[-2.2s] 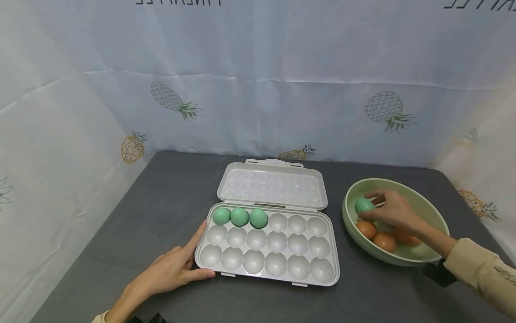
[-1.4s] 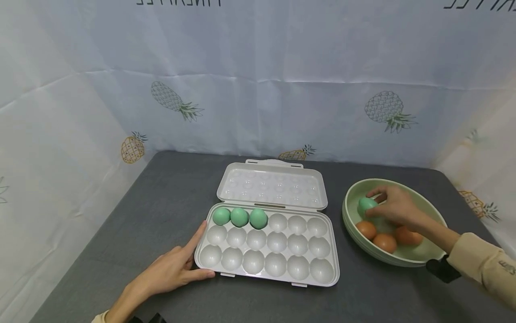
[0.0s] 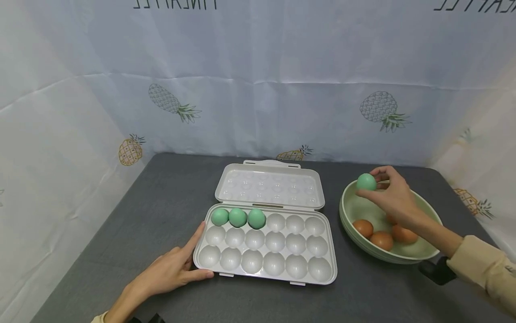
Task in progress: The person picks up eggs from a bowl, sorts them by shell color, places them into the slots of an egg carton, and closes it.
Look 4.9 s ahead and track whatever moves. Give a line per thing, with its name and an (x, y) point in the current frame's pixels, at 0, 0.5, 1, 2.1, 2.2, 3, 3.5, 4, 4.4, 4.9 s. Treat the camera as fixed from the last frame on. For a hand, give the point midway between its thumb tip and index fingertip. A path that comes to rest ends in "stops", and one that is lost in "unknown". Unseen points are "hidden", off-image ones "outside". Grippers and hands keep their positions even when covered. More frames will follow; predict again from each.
green egg: (366, 183) (345, 184) (318, 193) (280, 219) (278, 219) stops
right hand: (365, 183) (343, 183) (316, 196) (277, 224) (276, 225) (271, 226) (271, 227) (271, 227) (277, 223) (309, 205)

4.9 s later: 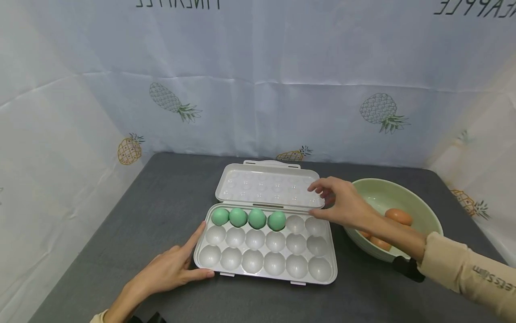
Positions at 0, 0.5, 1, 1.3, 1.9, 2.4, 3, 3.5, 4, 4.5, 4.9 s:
brown egg: (365, 234) (365, 234) (365, 234) (365, 234) (362, 227) (362, 226) (365, 211) (353, 190) (314, 194) (276, 202) (258, 211)
right hand: (310, 205) (353, 209) (369, 223) (364, 228) (363, 231) (363, 231) (364, 216) (350, 193) (311, 197) (272, 207) (253, 215)

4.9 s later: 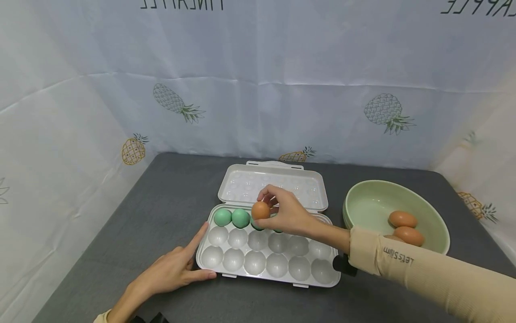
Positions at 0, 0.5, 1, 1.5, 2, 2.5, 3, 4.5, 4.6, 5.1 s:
brown egg: (260, 212) (235, 225) (219, 232) stops
right hand: (256, 216) (229, 231) (214, 238) (211, 239) (211, 238) (211, 237) (248, 225) (396, 240) (396, 240) (401, 242)

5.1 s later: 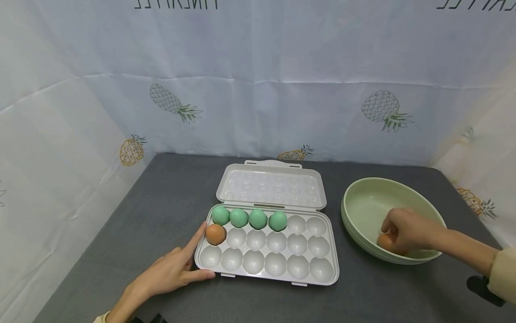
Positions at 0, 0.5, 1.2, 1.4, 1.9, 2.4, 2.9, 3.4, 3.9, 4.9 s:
brown egg: (388, 241) (381, 240) (381, 239) (381, 232) (369, 201) (333, 202) (290, 216) (254, 223) (236, 233) (234, 237)
right hand: (399, 240) (380, 241) (384, 240) (383, 237) (366, 207) (331, 206) (288, 221) (252, 229) (232, 239) (230, 243)

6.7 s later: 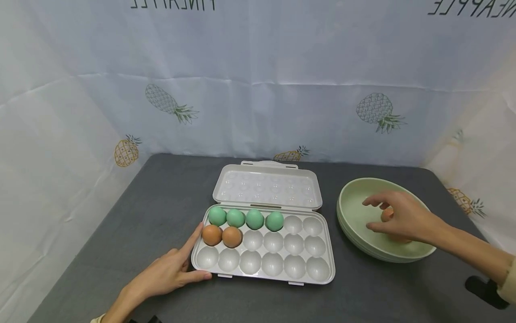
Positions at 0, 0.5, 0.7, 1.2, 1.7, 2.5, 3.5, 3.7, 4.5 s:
brown egg: (400, 238) (400, 238) (397, 231) (396, 231) (393, 230) (394, 227) (381, 202) (372, 202) (339, 202)
right hand: (367, 219) (388, 229) (395, 234) (406, 243) (401, 238) (397, 232) (379, 206) (370, 205) (336, 207)

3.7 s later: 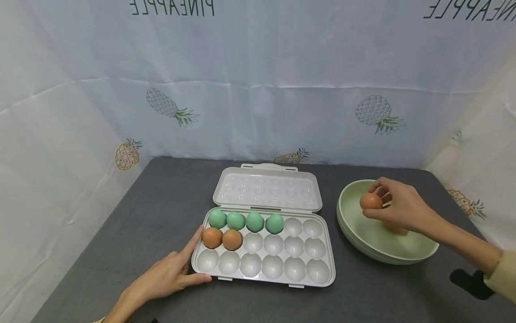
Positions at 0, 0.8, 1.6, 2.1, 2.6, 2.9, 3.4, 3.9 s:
brown egg: (371, 203) (338, 204) (302, 214) (286, 223) (269, 231) (262, 234) (253, 239) (252, 240)
right hand: (369, 207) (336, 208) (300, 220) (284, 230) (266, 239) (260, 242) (250, 246) (250, 246)

